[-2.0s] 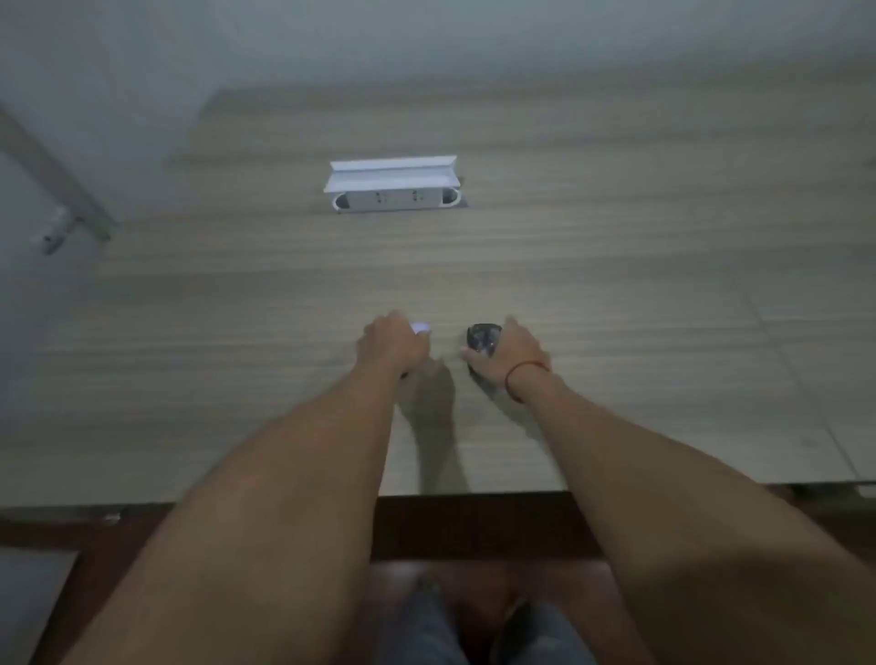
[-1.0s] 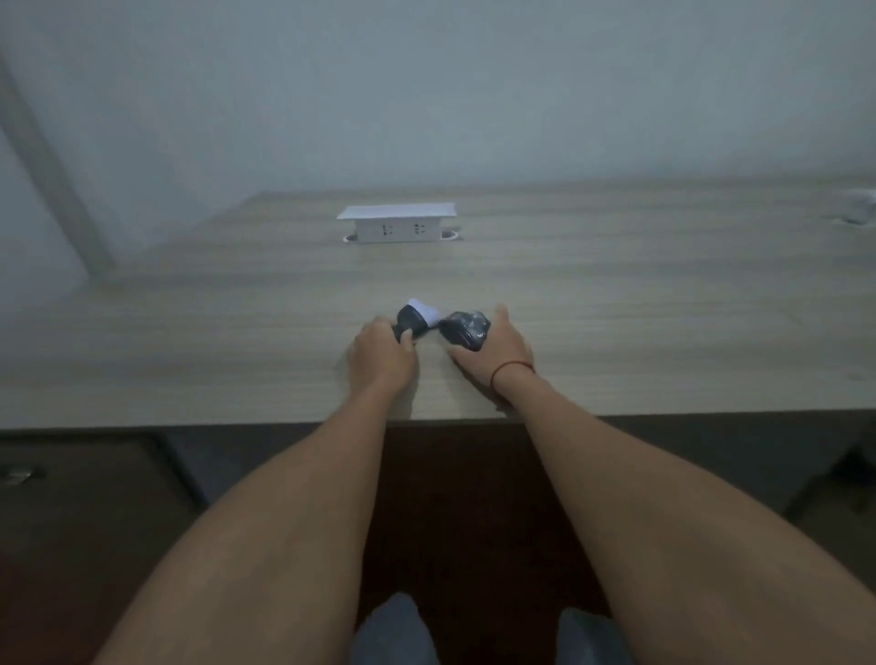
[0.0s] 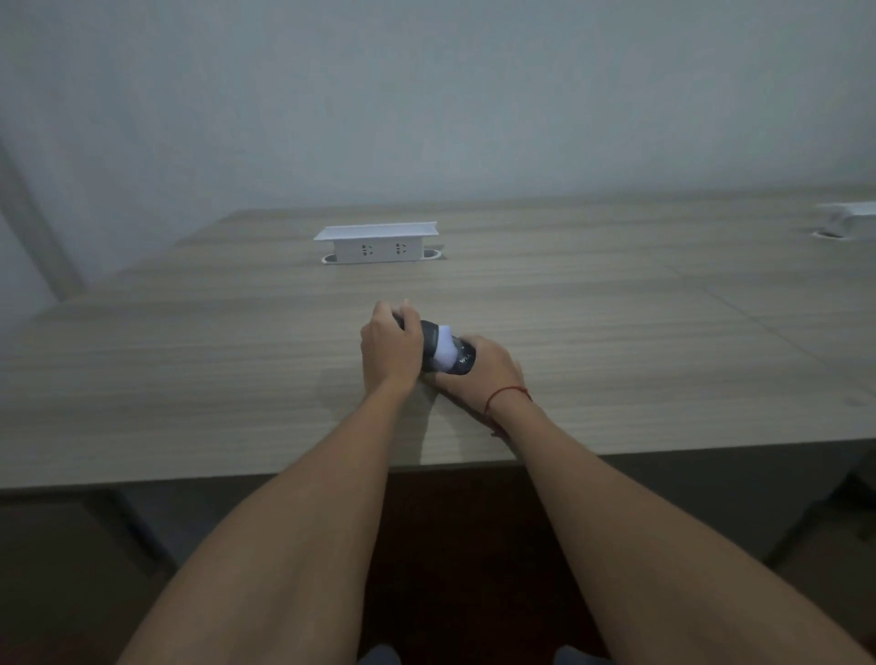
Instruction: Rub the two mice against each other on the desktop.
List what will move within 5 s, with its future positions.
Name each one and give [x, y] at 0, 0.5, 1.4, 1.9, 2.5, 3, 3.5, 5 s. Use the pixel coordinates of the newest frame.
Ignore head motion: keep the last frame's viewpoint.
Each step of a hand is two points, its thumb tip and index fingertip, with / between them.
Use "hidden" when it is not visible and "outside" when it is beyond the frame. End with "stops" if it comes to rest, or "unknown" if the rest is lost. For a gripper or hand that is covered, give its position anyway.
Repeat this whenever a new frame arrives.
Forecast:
black brush with white bristles: [426, 341] [439, 341] [410, 331] [411, 337] [403, 333] [406, 325] [424, 329] [400, 335]
left hand: [401, 300]/[402, 323] [415, 295]/[412, 317] [386, 303]/[384, 321] [384, 314]/[382, 329] [380, 301]/[379, 319] [384, 299]/[381, 318] [406, 313]/[397, 319] [374, 308]/[374, 330]
right hand: [424, 376]/[446, 356] [423, 379]/[445, 353] [437, 380]/[456, 344] [434, 379]/[460, 333] [439, 375]/[460, 336] [440, 377]/[460, 339] [436, 373]/[467, 341] [445, 338]/[476, 330]

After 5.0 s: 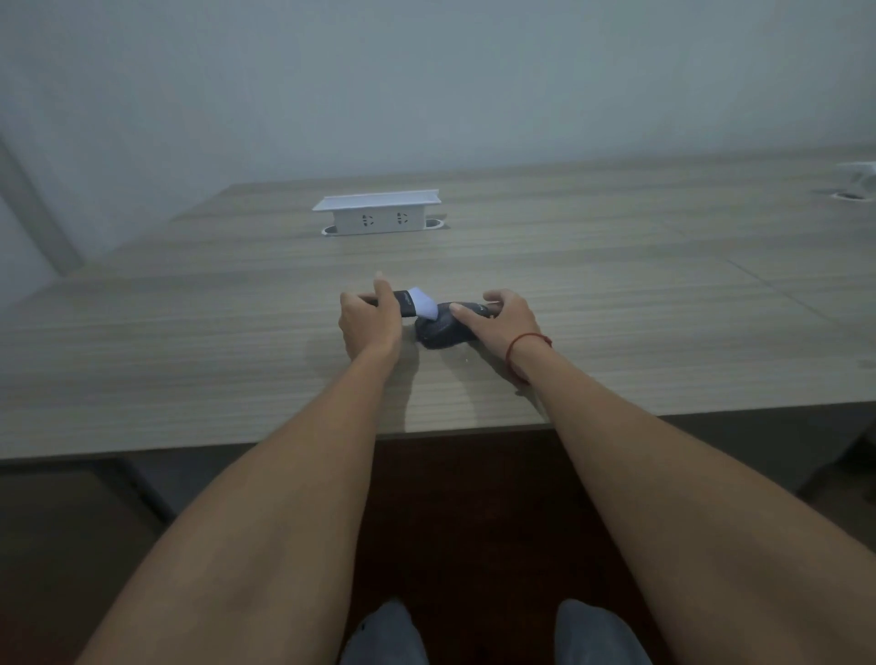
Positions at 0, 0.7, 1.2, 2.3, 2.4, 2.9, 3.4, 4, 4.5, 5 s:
black brush with white bristles: [402, 303] [411, 312] [410, 316] [425, 301] [413, 308] [402, 312] [404, 311] [435, 302] [427, 318] [437, 325]
black computer mouse: [450, 325] [462, 328] [462, 318] [462, 324] [462, 326] [463, 328] [469, 326] stops
left hand: [375, 275]/[376, 299] [386, 270]/[386, 297] [393, 274]/[388, 297] [393, 256]/[396, 282] [383, 267]/[383, 291] [369, 271]/[366, 295] [395, 275]/[383, 292] [421, 265]/[410, 284] [411, 281]/[409, 303] [422, 292]/[424, 325]
right hand: [449, 305]/[481, 298] [448, 318]/[476, 301] [448, 341]/[471, 309] [436, 348]/[455, 314] [437, 348]/[455, 315] [439, 350]/[458, 312] [452, 348]/[475, 313] [447, 342]/[481, 308] [485, 303]/[481, 301] [481, 300]/[488, 301]

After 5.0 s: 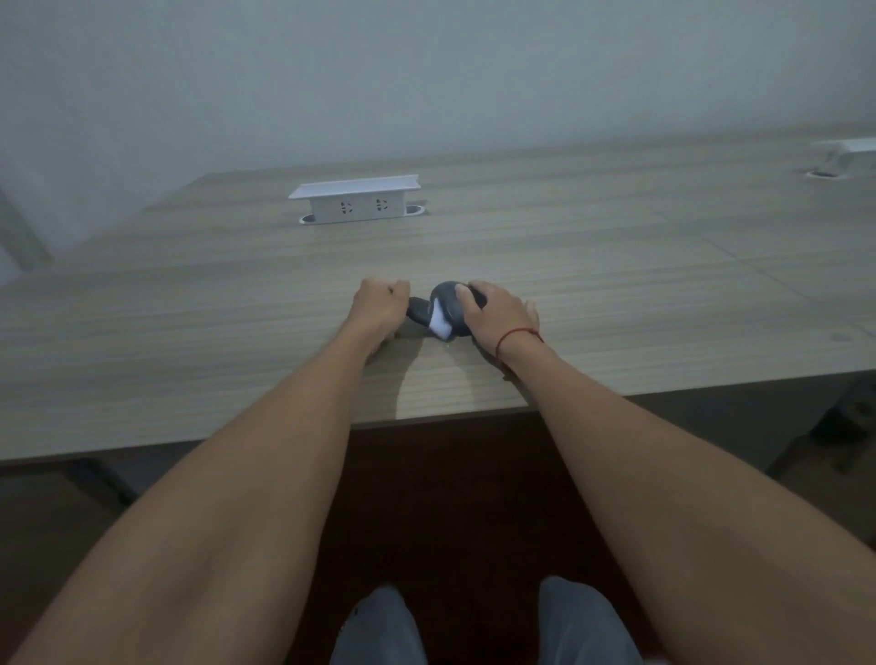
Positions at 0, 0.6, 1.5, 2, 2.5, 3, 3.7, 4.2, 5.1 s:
black brush with white bristles: [418, 311] [408, 306] [391, 295] [391, 295] [400, 293] [382, 284] [403, 277] [408, 288] [424, 313]
left hand: [401, 278]/[404, 312] [392, 278]/[398, 306] [361, 261]/[354, 281] [364, 259]/[364, 284] [371, 259]/[370, 285] [347, 254]/[355, 278] [387, 255]/[377, 265] [385, 271]/[380, 279] [412, 282]/[417, 303]
right hand: [461, 285]/[469, 286] [461, 287]/[469, 286] [444, 298]/[453, 296] [464, 334]/[456, 293] [451, 301]/[477, 287] [406, 320]/[453, 284] [420, 324]/[442, 316] [433, 320]/[447, 291] [458, 293]/[454, 287]

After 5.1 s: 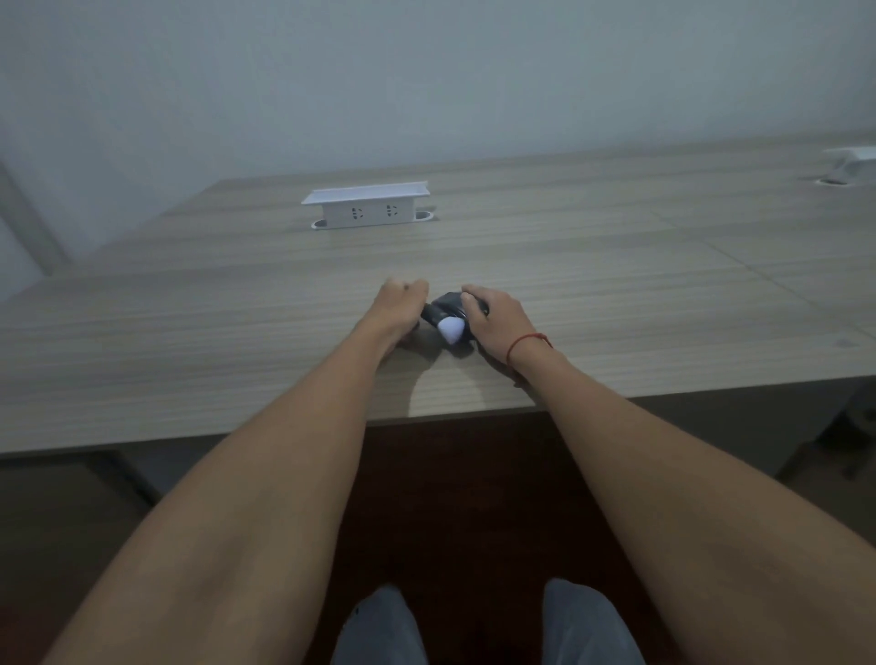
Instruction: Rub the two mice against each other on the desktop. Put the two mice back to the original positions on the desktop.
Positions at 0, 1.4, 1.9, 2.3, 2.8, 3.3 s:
black brush with white bristles: [433, 315] [421, 296] [447, 283] [430, 291] [405, 299] [398, 298]
black computer mouse: [454, 311] [466, 310] [470, 310] [469, 308] [470, 310] [491, 295]
left hand: [421, 285]/[426, 305] [403, 280]/[404, 286] [424, 278]/[437, 284] [412, 277]/[412, 282] [403, 307]/[390, 319] [404, 303]/[389, 320]
right hand: [466, 296]/[462, 290] [455, 321]/[470, 286] [449, 321]/[506, 258] [448, 323]/[506, 261] [458, 319]/[476, 302] [469, 301]/[496, 290]

